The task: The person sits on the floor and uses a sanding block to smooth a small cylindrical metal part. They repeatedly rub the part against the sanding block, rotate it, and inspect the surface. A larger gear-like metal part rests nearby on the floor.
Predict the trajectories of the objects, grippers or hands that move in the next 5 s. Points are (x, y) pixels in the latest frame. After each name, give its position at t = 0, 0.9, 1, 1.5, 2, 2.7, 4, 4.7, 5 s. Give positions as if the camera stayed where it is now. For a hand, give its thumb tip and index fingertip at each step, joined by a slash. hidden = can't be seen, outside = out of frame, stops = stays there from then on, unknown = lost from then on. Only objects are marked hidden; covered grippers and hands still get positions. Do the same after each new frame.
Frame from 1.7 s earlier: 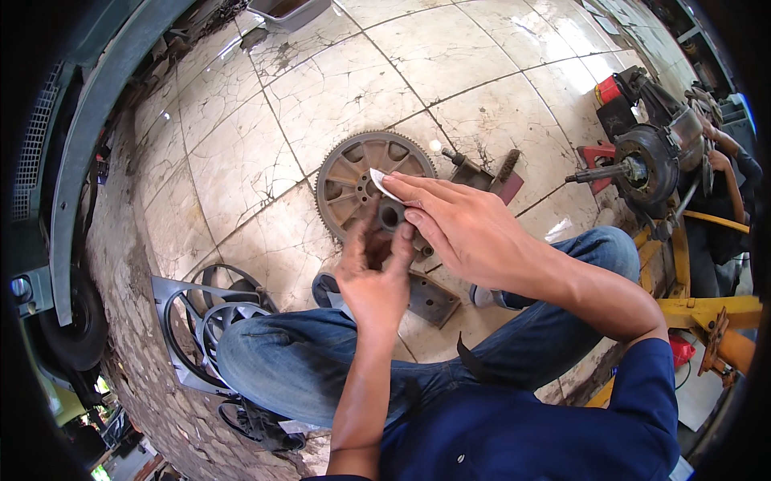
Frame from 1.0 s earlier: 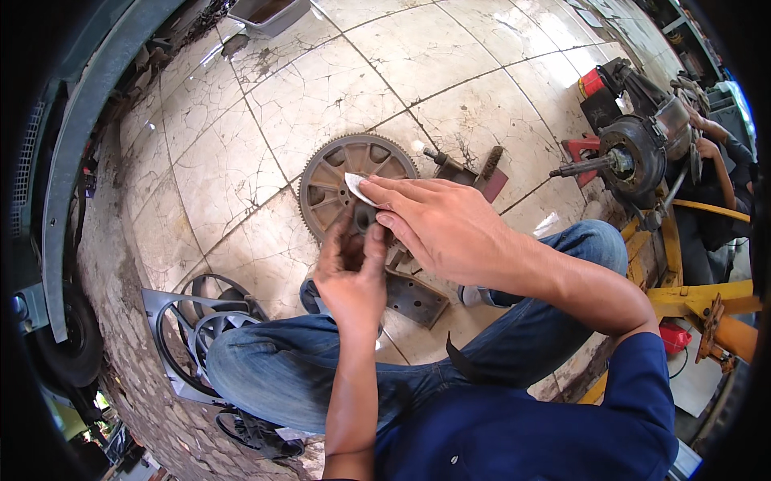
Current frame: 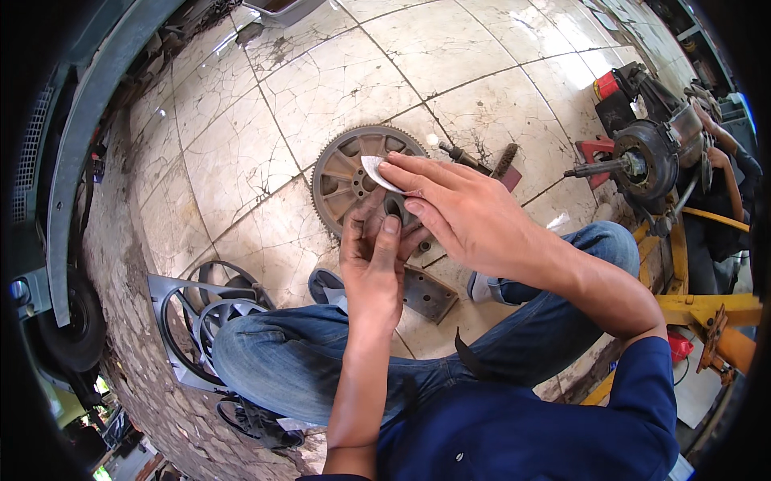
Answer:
small cylindrical metal part: (396, 208) (384, 221) (379, 221) (375, 222) (355, 219) (370, 222) (368, 223) (361, 228) (359, 222)
white-backed sandpaper piece: (379, 173) (372, 187) (370, 188) (369, 192) (368, 197) (365, 194) (361, 193) (356, 200) (355, 193)
left hand: (390, 216)/(377, 189) (362, 212)/(362, 198) (357, 210)/(356, 198) (364, 213)/(356, 199) (349, 210)/(336, 192) (348, 213)/(357, 201) (346, 211)/(345, 190) (331, 226)/(349, 217) (330, 217)/(348, 199)
right hand: (412, 204)/(388, 166) (398, 226)/(379, 183) (397, 228)/(378, 185) (398, 231)/(378, 191) (399, 233)/(376, 197) (395, 229)/(376, 187) (394, 224)/(365, 187) stops

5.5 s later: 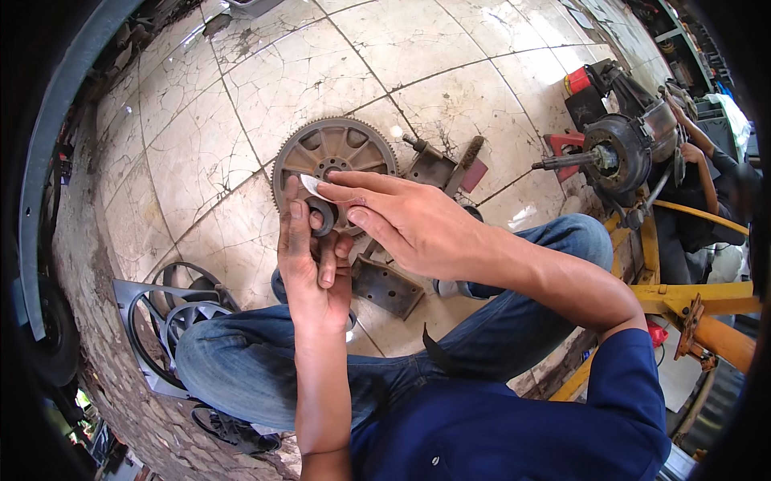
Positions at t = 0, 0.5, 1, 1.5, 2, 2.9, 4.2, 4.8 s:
small cylindrical metal part: (319, 216) (339, 220) (338, 223) (336, 221) (333, 221) (346, 213) (337, 217) (337, 209)
white-backed sandpaper piece: (313, 186) (312, 186) (312, 187) (314, 190) (313, 190) (361, 148) (333, 171) (325, 179)
left hand: (289, 208)/(293, 180) (310, 206)/(308, 183) (303, 209)/(310, 186) (311, 204)/(307, 182) (312, 205)/(296, 181) (364, 224)/(330, 194) (362, 228)/(311, 207) (357, 218)/(321, 202)
right hand: (352, 210)/(329, 186) (351, 209)/(329, 186) (350, 212)/(328, 189) (351, 213)/(327, 188) (351, 214)/(326, 189) (391, 167)/(363, 138) (384, 206)/(340, 163) (369, 211)/(340, 174)

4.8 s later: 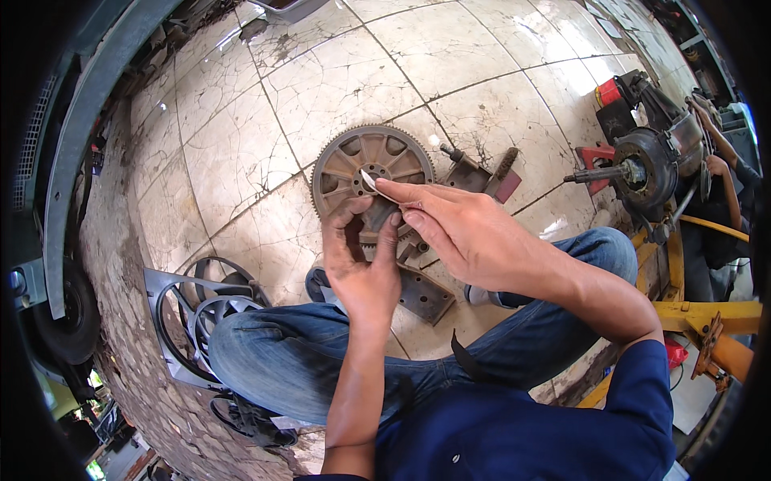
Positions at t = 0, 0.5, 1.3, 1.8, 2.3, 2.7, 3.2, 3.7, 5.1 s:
left hand: (399, 222)/(366, 206) (396, 216)/(367, 202) (395, 213)/(371, 202) (399, 211)/(377, 200) (399, 214)/(380, 203) stops

